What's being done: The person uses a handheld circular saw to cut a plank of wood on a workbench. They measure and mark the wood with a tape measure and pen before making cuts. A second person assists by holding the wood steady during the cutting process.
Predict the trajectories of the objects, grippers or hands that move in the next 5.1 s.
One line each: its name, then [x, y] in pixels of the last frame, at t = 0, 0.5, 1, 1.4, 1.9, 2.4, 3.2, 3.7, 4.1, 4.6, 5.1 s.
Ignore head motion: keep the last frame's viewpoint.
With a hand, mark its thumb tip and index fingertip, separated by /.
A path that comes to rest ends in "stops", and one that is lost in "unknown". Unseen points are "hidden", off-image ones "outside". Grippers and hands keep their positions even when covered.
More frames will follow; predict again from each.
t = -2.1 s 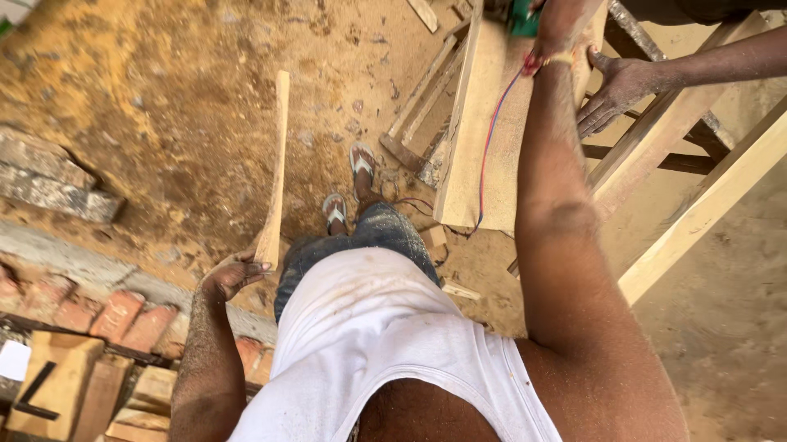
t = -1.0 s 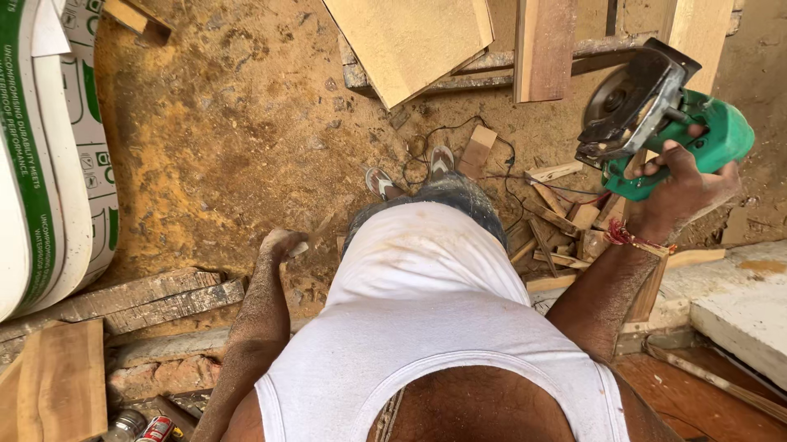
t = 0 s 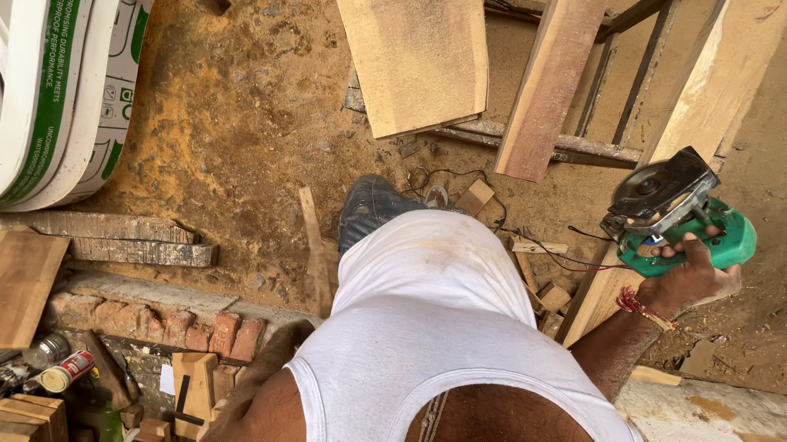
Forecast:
green handheld circular saw: [676, 219] [683, 212] [630, 238] [594, 268] [600, 268] [610, 258] [610, 279] [651, 268] [614, 211] [486, 100] [474, 105]
wide two-toned wooden plank: [416, 59] [416, 59] [457, 3] [510, 4] outside outside outside outside outside outside outside
left hand: [314, 280]/[305, 273] [318, 125]/[311, 122] outside outside outside unknown
right hand: [689, 233]/[709, 224] [696, 229]/[711, 223] [638, 270]/[655, 266] [597, 298]/[609, 296] [601, 294]/[613, 292] [617, 282]/[629, 281] [615, 302]/[626, 301] [665, 301]/[679, 293] [634, 235]/[649, 224] [504, 101]/[508, 90] [493, 103]/[492, 97]

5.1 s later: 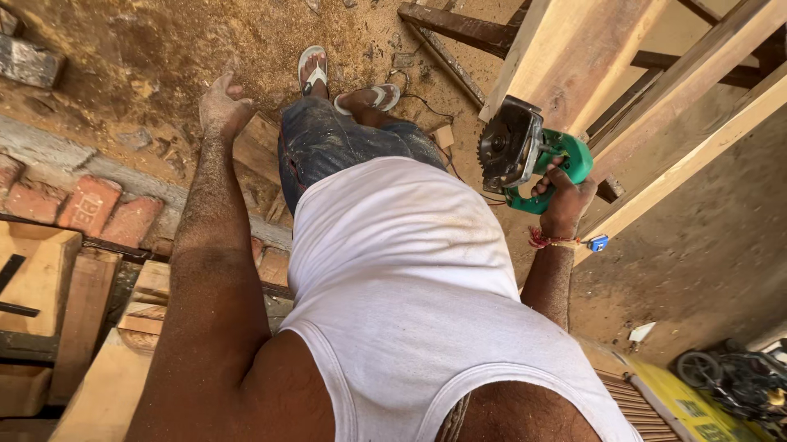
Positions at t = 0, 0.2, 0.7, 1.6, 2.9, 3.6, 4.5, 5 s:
green handheld circular saw: [531, 156] [530, 155] [541, 149] [564, 116] [585, 99] [580, 90] [584, 86] [594, 79]
left hand: [248, 106]/[227, 74] [254, 102]/[236, 75] [255, 94]/[240, 66] [256, 127]/[244, 105] [254, 146]/[239, 123] [251, 144]/[235, 121] [255, 167]/[239, 148] [252, 179]/[239, 161]
right hand: [550, 165]/[551, 159] [548, 174]/[552, 170] [556, 170]/[562, 163] [586, 135]/[589, 133] [608, 118]/[610, 118] [605, 112]/[609, 107] [610, 100]/[609, 100] [617, 92]/[620, 90]

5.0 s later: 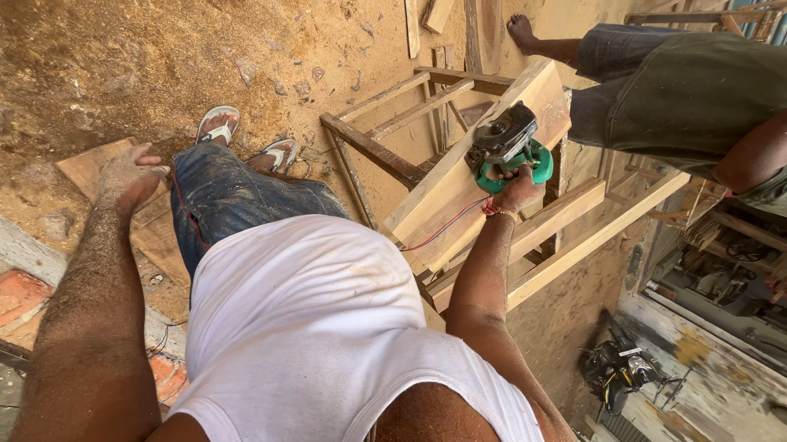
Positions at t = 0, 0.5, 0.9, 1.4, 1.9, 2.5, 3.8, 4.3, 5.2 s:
green handheld circular saw: [510, 150] [508, 140] [498, 143] [508, 141] [514, 138] [510, 141] [536, 111] [540, 115] [572, 147]
wide two-toned wooden plank: [480, 178] [480, 178] [480, 178] [480, 178] [480, 178] [480, 178] [473, 142] [468, 149] [509, 233]
left hand: [166, 170]/[149, 146] [147, 181]/[126, 154] [169, 171]/[148, 148] [193, 156]/[175, 130] [197, 168]/[179, 142] [262, 153]/[248, 141] [400, 230]/[389, 208] [404, 228]/[391, 209] [407, 223]/[393, 202]
right hand: [524, 163]/[526, 162] [523, 153]/[525, 150] [512, 158]/[515, 154] [521, 158]/[522, 155] [526, 152]/[528, 150] [525, 154]/[526, 154] [552, 128]/[552, 126] [557, 128]/[559, 125] [589, 168]/[594, 163]

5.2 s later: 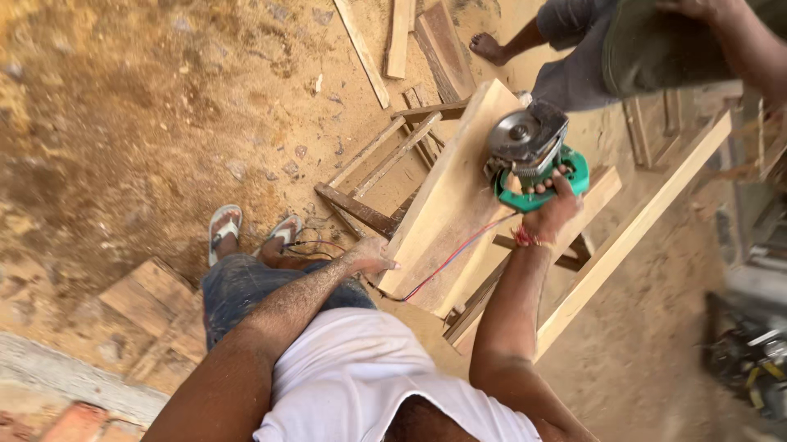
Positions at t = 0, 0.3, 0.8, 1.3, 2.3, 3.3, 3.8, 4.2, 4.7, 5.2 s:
green handheld circular saw: [535, 156] [624, 279] [642, 440] outside [595, 376] [582, 369] [563, 349] stops
wide two-toned wooden plank: [457, 196] [486, 156] [448, 153] [427, 148] [459, 195] [479, 190] [451, 218] [431, 187] [449, 199] [450, 212]
blue tape measure: hidden [543, 383] [543, 383] [543, 383] hidden hidden [483, 395] [493, 369] [441, 268] [453, 304]
left hand: [399, 267]/[384, 250] [406, 233]/[392, 221] [425, 113]/[415, 79] [468, 52]/[454, 28] [390, 238]/[391, 212] [398, 253]/[394, 237] [397, 242]/[392, 214] [403, 183]/[386, 162] [409, 188]/[409, 150] [441, 164]/[428, 156]
right hand: [557, 172]/[560, 167] [581, 252]/[588, 245] [529, 418]/[540, 420] outside [532, 334]/[534, 332] [533, 332]/[536, 333] [469, 387]/[483, 387] [478, 364]/[485, 362] [440, 263]/[444, 255] [442, 293]/[445, 283]

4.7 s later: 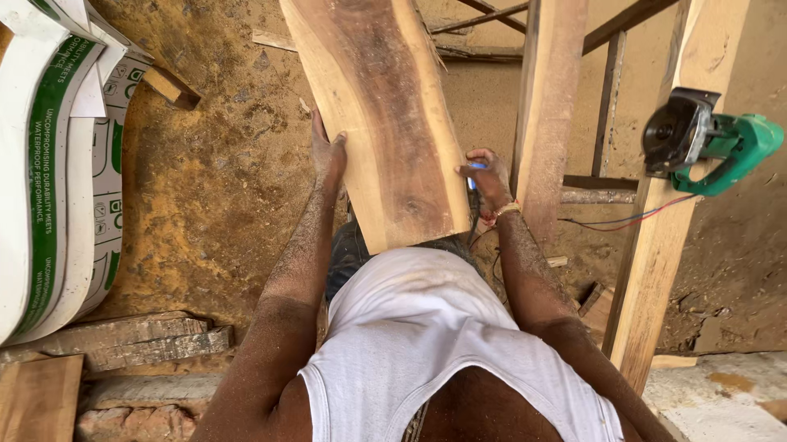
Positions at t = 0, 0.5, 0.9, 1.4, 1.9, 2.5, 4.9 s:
wide two-toned wooden plank: [384, 110] [422, 121] [487, 81] [480, 93] [393, 107] [402, 129] [453, 108]
blue tape measure: [475, 173] [492, 206] [509, 215] [457, 206] [432, 247] [453, 251] [366, 191]
left hand: [342, 134]/[314, 105] [373, 83]/[380, 81] [427, 33]/[442, 36] [458, 59]/[471, 53] [366, 134]/[350, 115] [380, 137]/[366, 128] [369, 193]/[371, 194]
right hand: [456, 171]/[466, 158] [462, 202]/[480, 187] [461, 207]/[515, 200] [425, 194]/[464, 201] [399, 246]/[422, 231] [439, 249]/[454, 232] [551, 242]/[562, 243]

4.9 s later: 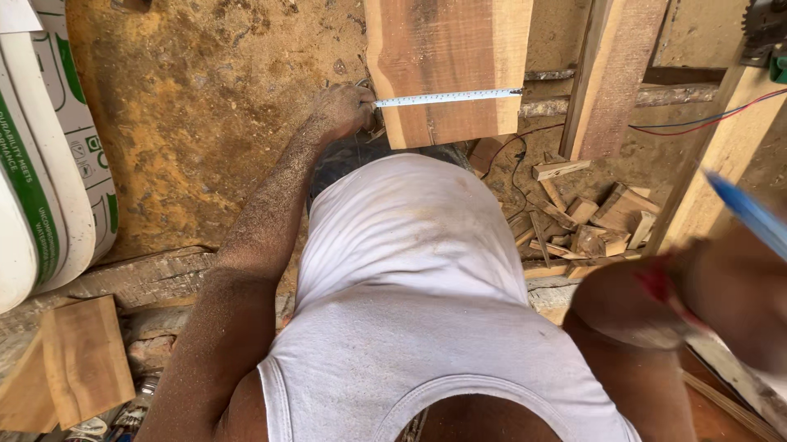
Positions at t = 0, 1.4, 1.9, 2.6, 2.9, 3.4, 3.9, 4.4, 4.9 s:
blue tape measure: [366, 106] [378, 98] outside outside outside outside outside [575, 114] [767, 188]
blue pen: [745, 211] [481, 120] [499, 178] outside outside outside [533, 78] [590, 126] hidden
left hand: [371, 107]/[374, 108] [386, 94]/[381, 101] outside outside outside outside outside [563, 86]/[564, 82] [408, 84]/[398, 70]
right hand: [666, 146]/[681, 145] [455, 120]/[451, 118] [483, 168]/[485, 163] outside outside outside [517, 49]/[511, 43] [562, 118]/[590, 91] [772, 172]/outside

